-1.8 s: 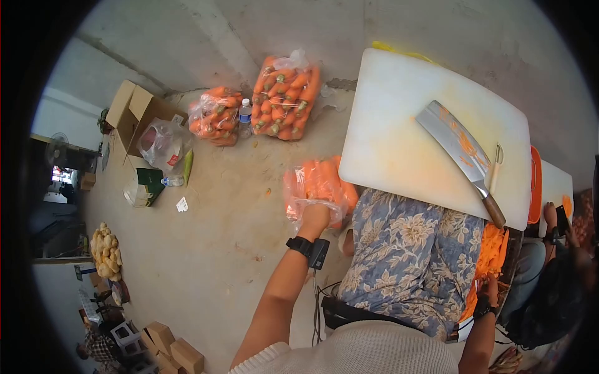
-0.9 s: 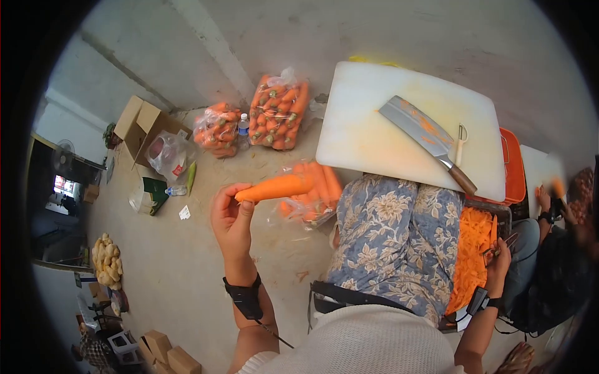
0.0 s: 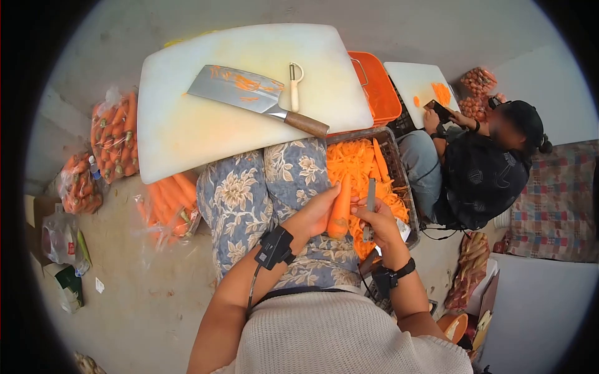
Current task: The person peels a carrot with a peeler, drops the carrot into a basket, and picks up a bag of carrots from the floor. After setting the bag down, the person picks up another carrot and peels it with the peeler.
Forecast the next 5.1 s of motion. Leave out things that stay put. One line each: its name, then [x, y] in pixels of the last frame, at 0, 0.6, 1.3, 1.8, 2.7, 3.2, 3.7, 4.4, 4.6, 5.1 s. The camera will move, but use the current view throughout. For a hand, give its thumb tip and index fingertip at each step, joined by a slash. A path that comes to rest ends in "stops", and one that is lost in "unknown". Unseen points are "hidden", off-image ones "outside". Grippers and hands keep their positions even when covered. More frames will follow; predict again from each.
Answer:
large carrot: [341, 206] [346, 194] [338, 200] [341, 203] [340, 188] [337, 201] [342, 198] [329, 195] [328, 197] [334, 199]
metal peeler: [370, 208] [380, 182] [353, 172] [359, 163] [366, 166] [351, 171] [361, 159] [348, 172] [338, 173] [348, 160]
left hand: [339, 184]/[354, 191] [338, 186]/[351, 185] [334, 184]/[347, 186] [335, 186]/[345, 191] [325, 185]/[344, 191] [331, 186]/[342, 188] [332, 190]/[340, 196] [319, 180]/[340, 190] [321, 182]/[337, 194] [328, 187]/[336, 193]
right hand: [354, 207]/[358, 204] [375, 174]/[382, 178] [344, 167]/[354, 171] [352, 158]/[358, 167] [358, 164]/[361, 166] [344, 169]/[351, 173] [355, 154]/[357, 162] [335, 173]/[346, 168] [333, 172]/[340, 166] [342, 158]/[347, 166]

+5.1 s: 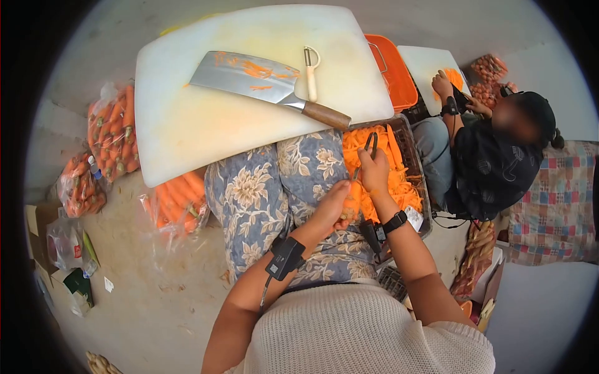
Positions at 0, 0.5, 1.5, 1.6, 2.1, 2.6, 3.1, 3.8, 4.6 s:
metal peeler: [367, 151] [373, 150] [359, 165] [360, 163] [366, 154] [365, 146] [375, 143] [370, 169] [378, 148]
right hand: [361, 150]/[365, 158] [368, 145]/[367, 156] [353, 164]/[362, 161] [353, 164]/[361, 162] [357, 155]/[363, 160] [359, 146]/[361, 158] [369, 141]/[369, 155] [359, 172]/[371, 166] [371, 145]/[376, 153]

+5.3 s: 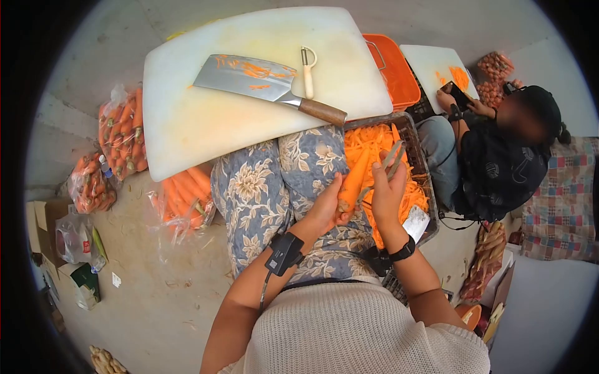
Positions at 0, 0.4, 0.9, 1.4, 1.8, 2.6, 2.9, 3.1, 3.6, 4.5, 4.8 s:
metal peeler: [387, 165] [366, 164] [373, 149] [380, 144] [395, 155] [364, 163] [363, 160] [366, 156] [371, 143] [389, 144] [378, 161]
right hand: [377, 164]/[386, 163] [354, 165]/[365, 163] [366, 145]/[371, 152] [374, 138]/[377, 148] [388, 150]/[391, 157] [354, 164]/[365, 159] [352, 162]/[363, 159] [356, 157]/[365, 157] [361, 143]/[367, 150] [381, 142]/[385, 151] [368, 159]/[375, 162]

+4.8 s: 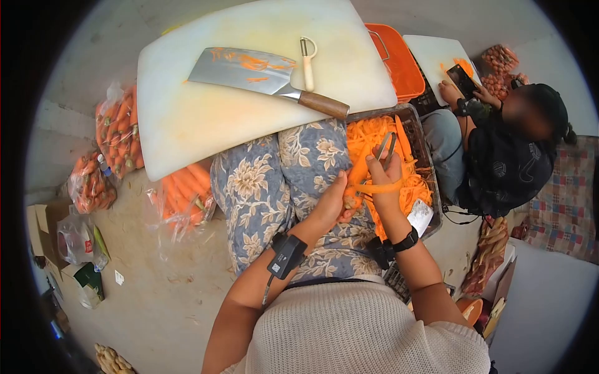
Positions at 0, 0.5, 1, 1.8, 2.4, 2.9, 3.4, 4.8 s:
metal peeler: [382, 156] [371, 150] [377, 141] [386, 147] [390, 156] [372, 158] [382, 143] [367, 158]
left hand: [341, 171]/[359, 171] [346, 174]/[357, 170] [350, 177]/[358, 174] [351, 179]/[362, 181] [344, 173]/[359, 183] [347, 175]/[358, 176] [349, 178]/[359, 184] [345, 177]/[356, 178]
right hand: [371, 155]/[378, 157] [360, 153]/[370, 154] [368, 140]/[372, 150] [381, 139]/[383, 151] [379, 154]/[386, 158] [360, 159]/[368, 162] [374, 142]/[375, 150] [355, 163]/[366, 160]

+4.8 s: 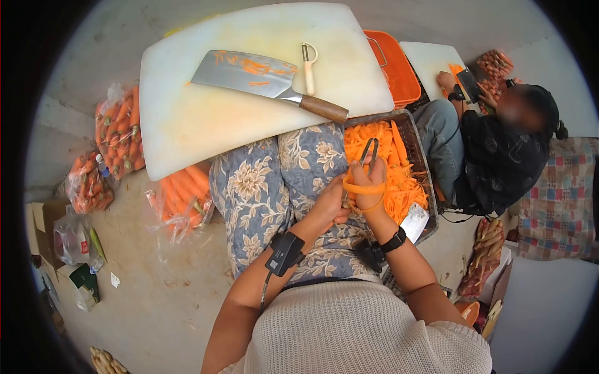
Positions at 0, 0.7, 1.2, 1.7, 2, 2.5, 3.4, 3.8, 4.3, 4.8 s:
metal peeler: [365, 161] [371, 147] [367, 144] [372, 149] [382, 155] [366, 159] [373, 152] [394, 162] [367, 161] [364, 158]
left hand: [344, 180]/[354, 181] [347, 179]/[355, 182] [349, 180]/[355, 183] [348, 182]/[357, 188] [342, 178]/[357, 188] [342, 179]/[354, 183] [349, 182]/[358, 194] [344, 178]/[357, 192] [344, 178]/[355, 189] [343, 179]/[354, 187]
right hand: [354, 165]/[364, 163] [364, 146]/[365, 157] [361, 140]/[360, 148] [368, 140]/[366, 146] [375, 151]/[373, 152] [355, 159]/[362, 164] [371, 140]/[369, 147] [389, 156]/[389, 156] [355, 161]/[364, 163] [354, 158]/[359, 158]

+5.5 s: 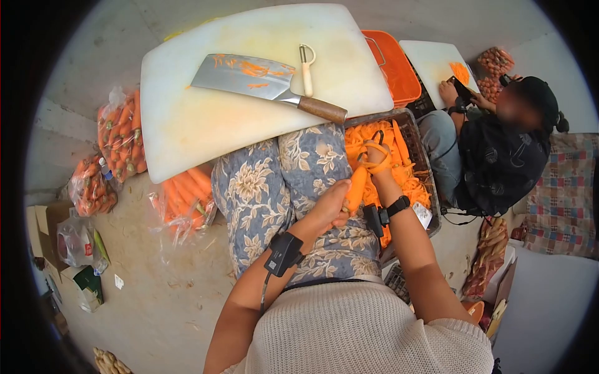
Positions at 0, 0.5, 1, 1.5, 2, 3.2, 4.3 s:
metal peeler: [373, 143] [391, 158] [364, 164] [372, 149] [377, 146] [368, 156] [375, 143]
right hand: [365, 141]/[362, 146] [390, 146]/[385, 147] [351, 162]/[360, 163] [365, 144]/[367, 151] [372, 139]/[367, 142] [357, 154]/[363, 157] [366, 144]/[364, 142]

